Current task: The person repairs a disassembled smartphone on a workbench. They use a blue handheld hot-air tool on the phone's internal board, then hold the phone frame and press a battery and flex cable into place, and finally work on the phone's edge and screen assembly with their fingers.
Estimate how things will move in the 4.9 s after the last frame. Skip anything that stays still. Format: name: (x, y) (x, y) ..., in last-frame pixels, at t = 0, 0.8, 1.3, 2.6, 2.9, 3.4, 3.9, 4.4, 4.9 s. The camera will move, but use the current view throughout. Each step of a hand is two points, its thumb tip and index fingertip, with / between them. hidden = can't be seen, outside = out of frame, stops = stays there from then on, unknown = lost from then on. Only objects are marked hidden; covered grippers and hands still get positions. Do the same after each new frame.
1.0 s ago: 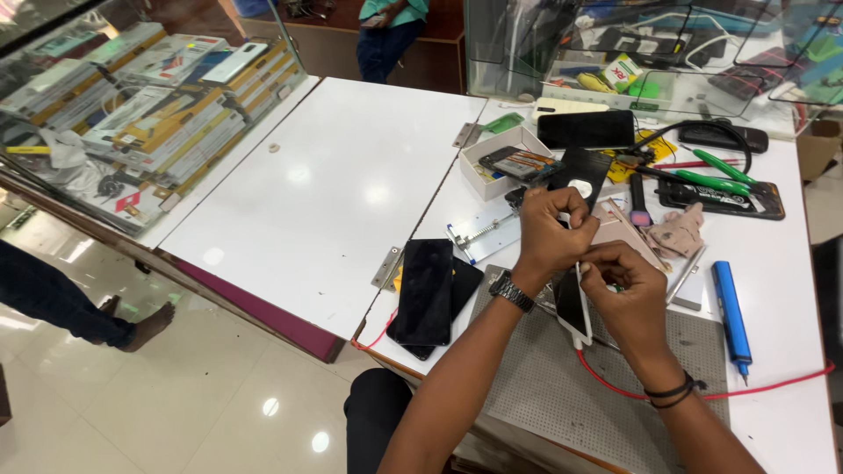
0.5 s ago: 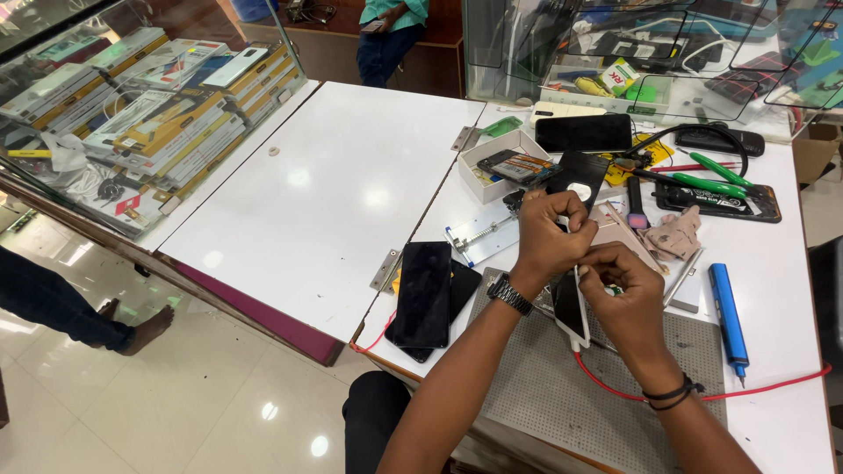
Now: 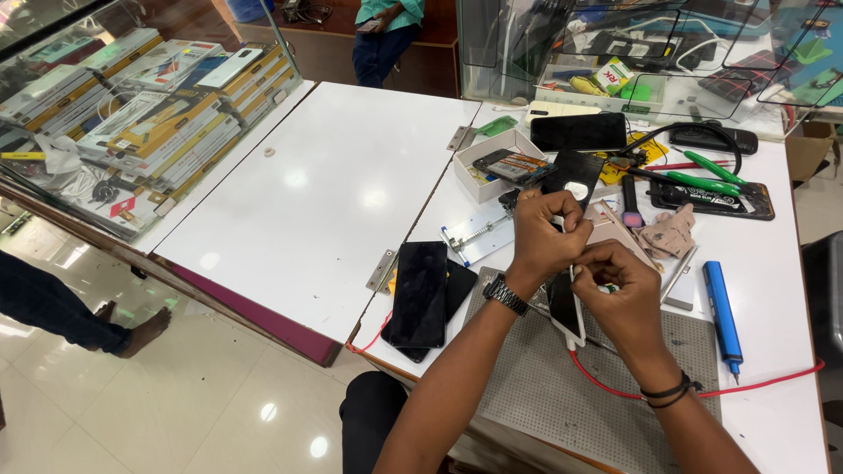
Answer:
left hand: (583, 221)/(562, 234) (575, 223)/(555, 234) (564, 221)/(544, 234) stops
right hand: (578, 272)/(579, 264) (575, 277)/(576, 268) (567, 277)/(567, 269) stops

